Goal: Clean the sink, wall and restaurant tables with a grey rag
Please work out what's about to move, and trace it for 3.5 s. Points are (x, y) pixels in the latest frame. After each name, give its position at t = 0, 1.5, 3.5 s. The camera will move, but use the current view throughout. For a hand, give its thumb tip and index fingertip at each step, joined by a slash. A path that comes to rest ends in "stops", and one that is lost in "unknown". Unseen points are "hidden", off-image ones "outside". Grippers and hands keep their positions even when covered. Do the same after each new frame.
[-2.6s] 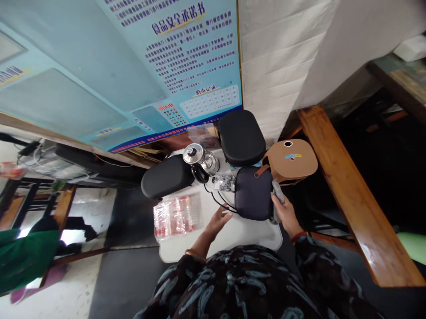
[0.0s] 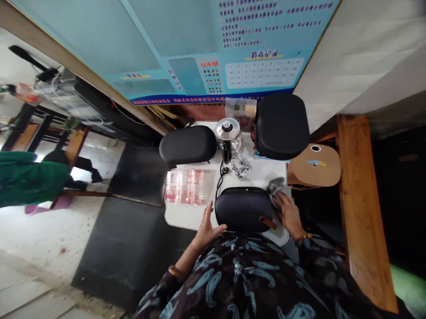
grey rag: (278, 190) (272, 184) (289, 217)
navy case with brown strap: (244, 209) (229, 206) (242, 194)
left hand: (225, 225)/(212, 200) (212, 206)/(206, 200) (233, 206)/(229, 209)
right hand: (278, 210)/(269, 198) (272, 201)/(268, 188) (297, 235)/(288, 219)

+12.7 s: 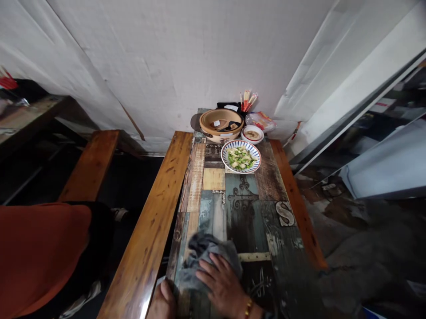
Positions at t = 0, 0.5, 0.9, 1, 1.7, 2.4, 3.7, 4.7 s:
grey rag: (208, 260) (187, 257) (257, 266) (284, 240) (267, 277) (276, 184) (207, 213) (288, 234)
right hand: (206, 299)/(197, 276) (174, 290)/(169, 265) (267, 278)/(258, 258) (274, 253)/(277, 236) (282, 303)/(262, 281) (278, 197)/(274, 187) (213, 237)/(200, 224) (299, 242)/(284, 240)

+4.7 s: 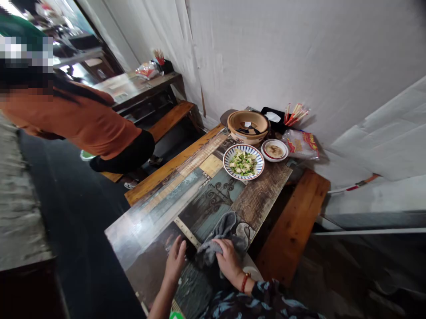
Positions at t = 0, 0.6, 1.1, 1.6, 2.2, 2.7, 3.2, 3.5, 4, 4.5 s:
grey rag: (220, 241) (205, 171) (224, 208) (221, 230) (231, 199) (243, 176) (238, 158) (221, 145) (220, 146) (220, 163)
blue-striped plate of greens: (243, 162) (243, 162) (230, 166) (171, 215) (190, 183) stops
left hand: (183, 241)/(183, 235) (209, 178)/(206, 172) (227, 223)/(226, 209) (231, 223)/(230, 218) (234, 195)/(226, 188) (232, 187)/(227, 183) (216, 188)/(208, 183) (216, 191)/(208, 185) (215, 194)/(208, 186) (216, 188)/(208, 181)
right hand: (222, 254)/(212, 240) (266, 172)/(262, 172) (244, 167)/(242, 164) (186, 209)/(184, 204) (233, 194)/(231, 188) (242, 176)/(242, 168) (230, 167)/(226, 158) (218, 160)/(213, 152) (220, 151)/(215, 144) (222, 170)/(216, 166)

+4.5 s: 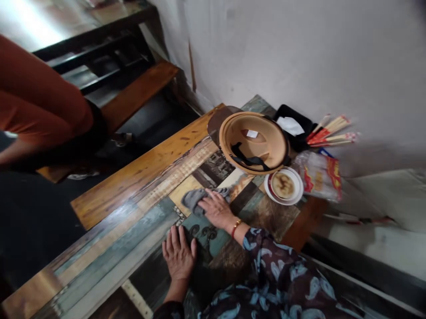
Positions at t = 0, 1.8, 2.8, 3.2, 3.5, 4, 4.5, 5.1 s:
grey rag: (202, 198) (263, 227) (246, 208) (206, 155) (232, 164) (256, 232) (247, 257) (271, 216)
small white bowl with brown rim: (284, 185) (284, 185) (284, 185) (284, 185) (284, 185) (285, 187) (259, 200) (232, 195)
tan clay pot with inverted lid: (253, 143) (253, 141) (262, 130) stops
left hand: (192, 239)/(181, 226) (266, 155)/(253, 156) (247, 206)/(239, 200) (211, 151)/(206, 147) (248, 174)/(245, 159) (266, 258)/(270, 238) (258, 280)/(254, 260) (278, 226)/(271, 213)
right hand: (204, 213)/(195, 205) (272, 248)/(255, 234) (251, 215)/(247, 195) (274, 228)/(266, 218) (291, 227)/(283, 222) (308, 204)/(297, 196) (270, 212)/(264, 200) (271, 224)/(263, 204)

